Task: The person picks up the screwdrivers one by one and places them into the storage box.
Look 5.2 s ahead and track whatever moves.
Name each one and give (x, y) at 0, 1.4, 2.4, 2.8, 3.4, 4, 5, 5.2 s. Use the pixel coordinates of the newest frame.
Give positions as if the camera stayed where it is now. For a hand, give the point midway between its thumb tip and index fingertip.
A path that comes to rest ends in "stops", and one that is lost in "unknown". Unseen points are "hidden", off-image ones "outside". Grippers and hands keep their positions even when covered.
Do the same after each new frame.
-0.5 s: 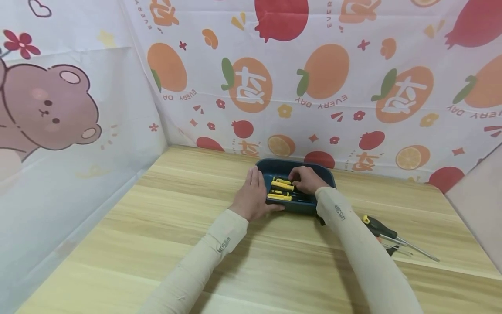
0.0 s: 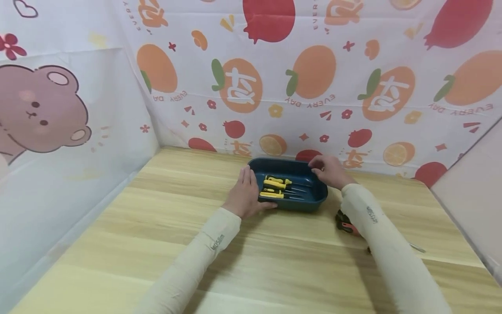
large black screwdriver with yellow cap: hidden (376, 221) (323, 171) (295, 168) (284, 174) (281, 173) (277, 176) (277, 175)
right hand: (298, 169) (356, 219) (309, 171) (283, 169) (272, 173) (267, 174) stops

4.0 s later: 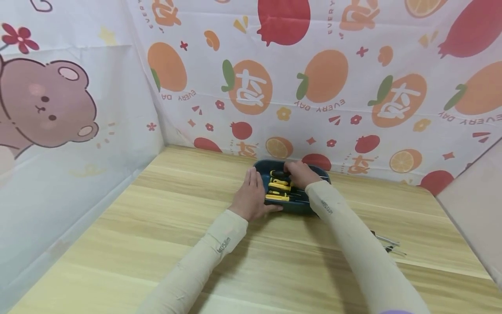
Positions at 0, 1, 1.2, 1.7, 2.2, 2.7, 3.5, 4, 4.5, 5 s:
black-handled screwdriver: (372, 233) (372, 233) (372, 233) (372, 233) (372, 233) (371, 230) (353, 191) (306, 173) (290, 191) (289, 191)
right hand: (274, 176) (270, 179) (273, 178) (310, 168) (347, 205) (350, 227) (337, 192) (291, 176) (272, 190) (274, 188)

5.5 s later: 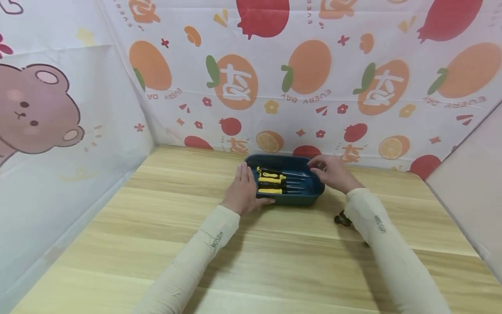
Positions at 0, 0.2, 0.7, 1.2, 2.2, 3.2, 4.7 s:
orange and black screwdriver: (347, 222) (347, 222) (347, 222) (359, 226) (323, 168) (280, 178) (282, 180)
right hand: (297, 169) (318, 174) (341, 216) (344, 230) (307, 171) (266, 179) (349, 212)

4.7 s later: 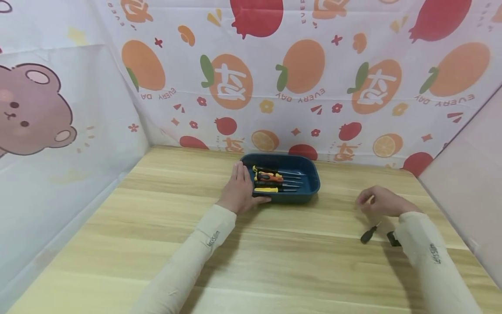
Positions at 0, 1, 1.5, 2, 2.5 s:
small black screwdriver: (371, 232) (371, 231) (349, 195) (300, 164) (277, 171)
right hand: (344, 210) (356, 236) (336, 199) (287, 165) (263, 172)

